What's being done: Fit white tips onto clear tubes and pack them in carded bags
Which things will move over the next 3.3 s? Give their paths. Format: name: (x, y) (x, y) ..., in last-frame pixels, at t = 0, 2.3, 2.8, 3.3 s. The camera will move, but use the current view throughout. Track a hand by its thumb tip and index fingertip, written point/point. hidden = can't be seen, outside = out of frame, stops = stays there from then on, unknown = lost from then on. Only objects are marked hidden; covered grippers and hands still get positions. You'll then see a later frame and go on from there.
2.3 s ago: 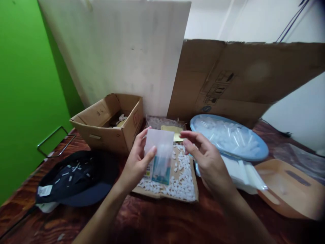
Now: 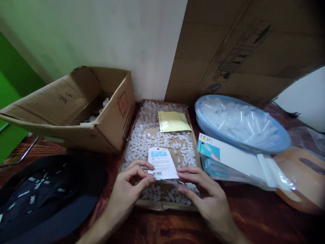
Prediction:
filled carded bag: (162, 164) (170, 223) (172, 229) (172, 225)
left hand: (154, 174)/(149, 184) outside outside outside

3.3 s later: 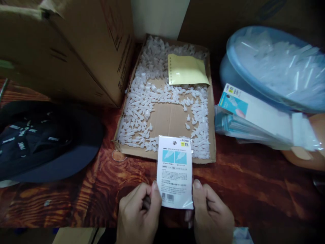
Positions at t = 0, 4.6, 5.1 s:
right hand: (194, 180)/(194, 210) (292, 138)/(294, 137) unknown

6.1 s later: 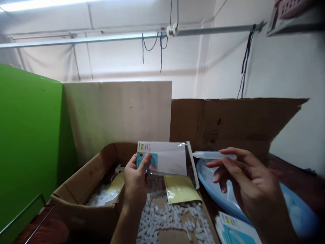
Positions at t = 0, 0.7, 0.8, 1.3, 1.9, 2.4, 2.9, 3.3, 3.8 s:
clear carded bag with open flap: (164, 159) (161, 157) (162, 158) (163, 157) (169, 155) (169, 156) (172, 160) (179, 208) outside
clear plastic tube: (215, 155) (210, 158) (207, 161) (188, 164) (176, 164) (170, 164) (173, 169) (170, 205) outside
left hand: (151, 152)/(148, 153) (155, 155)/(151, 157) (156, 155)/(152, 157) (155, 155)/(152, 157) (163, 157)/(159, 154) (163, 157)/(161, 156) (166, 161)/(163, 157) (171, 172)/(170, 182) (184, 234)/(187, 221)
right hand: (223, 158)/(221, 153) (220, 158)/(217, 154) (216, 160)/(211, 157) (202, 164)/(196, 152) (196, 173)/(188, 161) (199, 178)/(193, 160) (209, 162)/(206, 166) (221, 175)/(218, 177) (225, 193)/(226, 191)

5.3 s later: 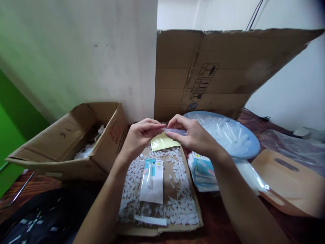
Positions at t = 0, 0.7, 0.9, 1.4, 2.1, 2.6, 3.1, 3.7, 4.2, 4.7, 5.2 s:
clear plastic tube: (176, 131) (183, 134) (183, 133) (182, 135) (176, 129) (168, 136) (167, 140) (172, 133) (162, 134) (175, 123) (175, 120)
small white tip: (164, 129) (168, 131) (168, 131) (167, 133) (164, 125) (147, 132) (148, 140) (151, 134) (149, 144) (153, 123) (159, 117)
small translucent cap: hidden hidden hidden hidden (157, 118) (135, 111) (141, 109) (140, 109) (127, 108) (129, 109) (152, 114)
left hand: (164, 132)/(166, 127) (168, 132)/(166, 127) (169, 132)/(167, 129) (144, 156)/(145, 155) (153, 113)/(160, 115) (132, 108)/(141, 107) (136, 106)/(146, 107) (133, 105)/(145, 107) (121, 104)/(134, 105) (120, 102)/(133, 106) (148, 110)/(152, 110)
right hand: (166, 133)/(168, 131) (171, 133)/(183, 139) (171, 131)/(183, 139) (172, 133)/(183, 140) (167, 127)/(174, 132) (161, 139)/(160, 131) (158, 141)/(165, 144) (160, 138)/(168, 137) (152, 141)/(156, 143) (164, 131)/(166, 123) (168, 123)/(171, 116)

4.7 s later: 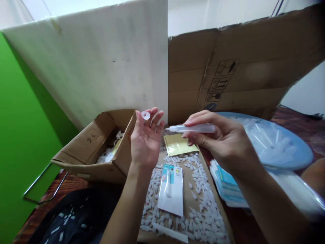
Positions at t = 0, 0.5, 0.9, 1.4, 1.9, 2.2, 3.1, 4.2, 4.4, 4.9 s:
clear carded bag with open flap: (171, 191) (171, 191) (171, 191) (171, 191) (171, 191) (171, 191) (171, 191) (170, 192) (170, 187) (169, 127)
clear plastic tube: (168, 185) (168, 185) (168, 185) (168, 185) (168, 185) (168, 185) (168, 185) (166, 187) (166, 183) (164, 132)
clear plastic tube: (194, 128) (195, 125) (182, 125) (179, 127) (178, 127) (176, 125) (176, 132) (209, 118) (210, 118) (216, 110)
small white tip: (170, 129) (176, 122) hidden hidden hidden hidden hidden hidden hidden hidden
small translucent cap: (146, 116) (169, 120) (168, 119) (161, 119) (161, 119) (161, 119) (162, 123) (192, 122) (193, 125) (192, 116)
left hand: (138, 110)/(149, 113) (165, 116)/(168, 116) (173, 120)/(176, 112) (172, 121)/(167, 113) (172, 122)/(168, 110) (172, 122)/(168, 111) (171, 125)/(176, 119) (174, 180)/(170, 167) (174, 172)/(168, 162) (156, 122)/(160, 124)
right hand: (182, 136)/(185, 129) (186, 128)/(189, 121) (187, 123)/(186, 127) (177, 131)/(183, 125) (186, 121)/(183, 126) (185, 126)/(187, 125) (184, 128)/(184, 142) (204, 118)/(204, 113) (206, 116)/(206, 110) (220, 109)/(241, 99)

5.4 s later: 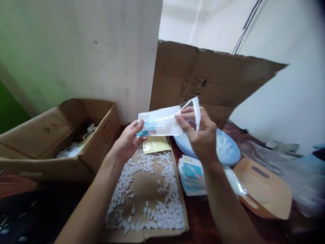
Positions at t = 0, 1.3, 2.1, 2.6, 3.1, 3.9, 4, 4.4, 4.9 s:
clear carded bag with open flap: (161, 122) (166, 126) (142, 160) (149, 176) stops
clear plastic tube: (155, 129) (155, 132) (142, 157) (151, 170) stops
clear plastic tube: (170, 119) (164, 125) (194, 111) (169, 119) (163, 120) (158, 130) (158, 130) (161, 129) (164, 129)
small translucent cap: hidden hidden (179, 113) (156, 122) hidden hidden hidden hidden hidden
left hand: (146, 120)/(149, 121) (144, 120)/(154, 120) (139, 139)/(138, 141) (153, 122)/(158, 129) (151, 118)/(155, 130) (151, 125)/(153, 130) (150, 124)/(148, 136) (148, 117)/(136, 145) (149, 121)/(138, 142)
right hand: (177, 119)/(176, 119) (172, 133)/(167, 127) (207, 109)/(203, 109) (180, 116)/(179, 120) (172, 121)/(172, 115) (163, 131)/(158, 141) (161, 133)/(158, 141) (164, 131)/(156, 127) (162, 131)/(164, 129)

